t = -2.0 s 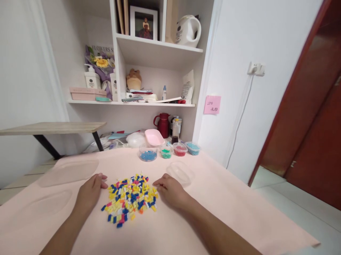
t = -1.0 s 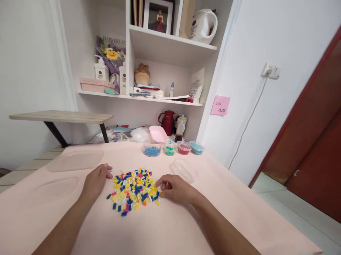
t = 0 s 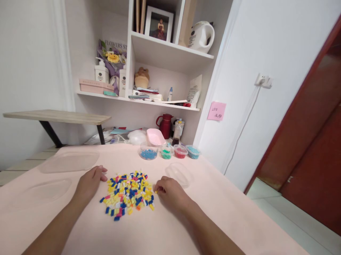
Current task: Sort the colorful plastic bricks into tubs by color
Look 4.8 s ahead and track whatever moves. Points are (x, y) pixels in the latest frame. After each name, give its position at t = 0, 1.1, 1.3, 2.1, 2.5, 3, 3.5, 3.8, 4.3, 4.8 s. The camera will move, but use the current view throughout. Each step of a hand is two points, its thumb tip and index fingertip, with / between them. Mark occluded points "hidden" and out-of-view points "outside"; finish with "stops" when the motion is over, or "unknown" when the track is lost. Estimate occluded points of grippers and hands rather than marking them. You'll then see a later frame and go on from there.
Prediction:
yellow brick: (155, 188) (180, 176) stops
left hand: (102, 168)/(106, 172) (101, 167)/(105, 172) (102, 167)/(105, 172) (102, 168)/(106, 172) (102, 169)/(106, 173) (102, 169)/(106, 173) (102, 168)/(106, 173) (102, 168)/(106, 173) (102, 168)/(106, 173) (101, 162)/(105, 164)
right hand: (163, 193)/(155, 194) (190, 164)/(188, 159) (190, 165)/(188, 160) (188, 165)/(188, 160) (159, 185)/(152, 186) (159, 199)/(149, 201) (158, 193)/(151, 190) (159, 185)/(153, 183) (159, 189)/(153, 190) (153, 213)/(146, 187)

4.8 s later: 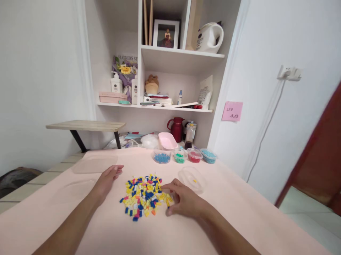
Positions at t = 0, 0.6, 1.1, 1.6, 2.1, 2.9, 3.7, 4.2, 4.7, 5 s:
pile of colorful bricks: (145, 195) (149, 191) (147, 188) stops
left hand: (119, 165)/(122, 167) (147, 207)/(144, 184) (131, 172)/(133, 175) unknown
right hand: (168, 216)/(160, 190) (162, 208)/(155, 195) (168, 197)/(161, 197) (162, 214)/(158, 212) (164, 191)/(162, 192) (163, 194)/(165, 191) (175, 186)/(170, 185) (171, 193)/(165, 190) (173, 193)/(166, 188) (169, 190)/(166, 195)

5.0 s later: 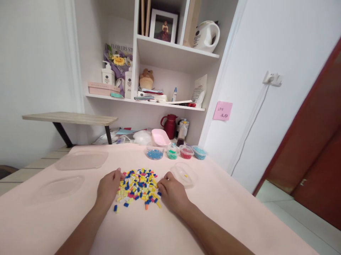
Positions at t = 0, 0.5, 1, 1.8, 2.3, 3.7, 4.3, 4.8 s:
clear plastic tub: (183, 174) (183, 174) (183, 174) (183, 174) (183, 174) (183, 174) (183, 174) (175, 173)
right hand: (162, 186)/(159, 191) (159, 189)/(156, 190) (166, 178)/(163, 177) (166, 198)/(164, 197) (163, 197)/(156, 194) (185, 165)/(183, 164) (165, 197)/(161, 197) (189, 162)/(187, 158)

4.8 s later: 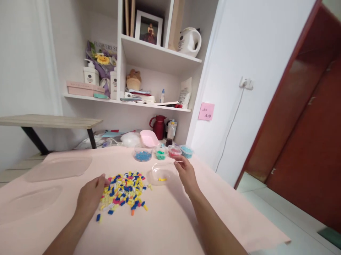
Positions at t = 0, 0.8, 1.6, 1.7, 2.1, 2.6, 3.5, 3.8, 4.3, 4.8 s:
yellow brick: (145, 208) (145, 208) (145, 209) (143, 209) (162, 171) hidden hidden hidden hidden hidden
right hand: (175, 162)/(174, 159) (169, 174)/(166, 173) (144, 216)/(152, 212) (145, 214)/(151, 212) (162, 174)/(163, 177) (172, 164)/(170, 167) (164, 175)/(161, 166) (152, 184)/(146, 184) (151, 194)/(141, 196) (154, 195)/(145, 196)

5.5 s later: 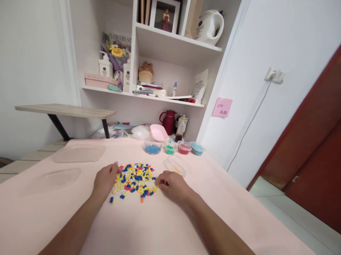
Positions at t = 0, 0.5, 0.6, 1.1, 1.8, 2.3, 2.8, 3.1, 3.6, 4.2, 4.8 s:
yellow brick: (157, 185) (180, 170) hidden hidden hidden hidden hidden hidden hidden hidden hidden
yellow brick: hidden hidden hidden (154, 190) (181, 157) hidden hidden hidden hidden hidden hidden
yellow brick: hidden hidden hidden hidden hidden hidden hidden (155, 185) (167, 165) hidden hidden
right hand: (163, 184)/(157, 185) (180, 162)/(177, 158) (172, 170)/(167, 166) (158, 193)/(151, 191) (181, 160)/(180, 156) (158, 188)/(149, 188) (161, 191)/(152, 198) (163, 186)/(154, 187) (170, 169)/(167, 168) (162, 176)/(155, 172) (158, 185)/(151, 180)

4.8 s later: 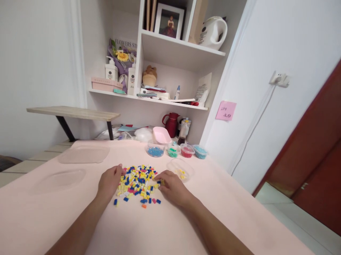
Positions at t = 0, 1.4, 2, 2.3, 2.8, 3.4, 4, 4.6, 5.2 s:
yellow brick: hidden (161, 185) (160, 189) (177, 162) hidden hidden hidden hidden hidden
right hand: (162, 188)/(155, 182) (167, 185)/(160, 185) (165, 191)/(159, 191) (180, 165)/(177, 164) (163, 181)/(156, 180) (162, 184)/(154, 183) (158, 190)/(153, 189) (176, 171)/(171, 166) (160, 196)/(149, 203)

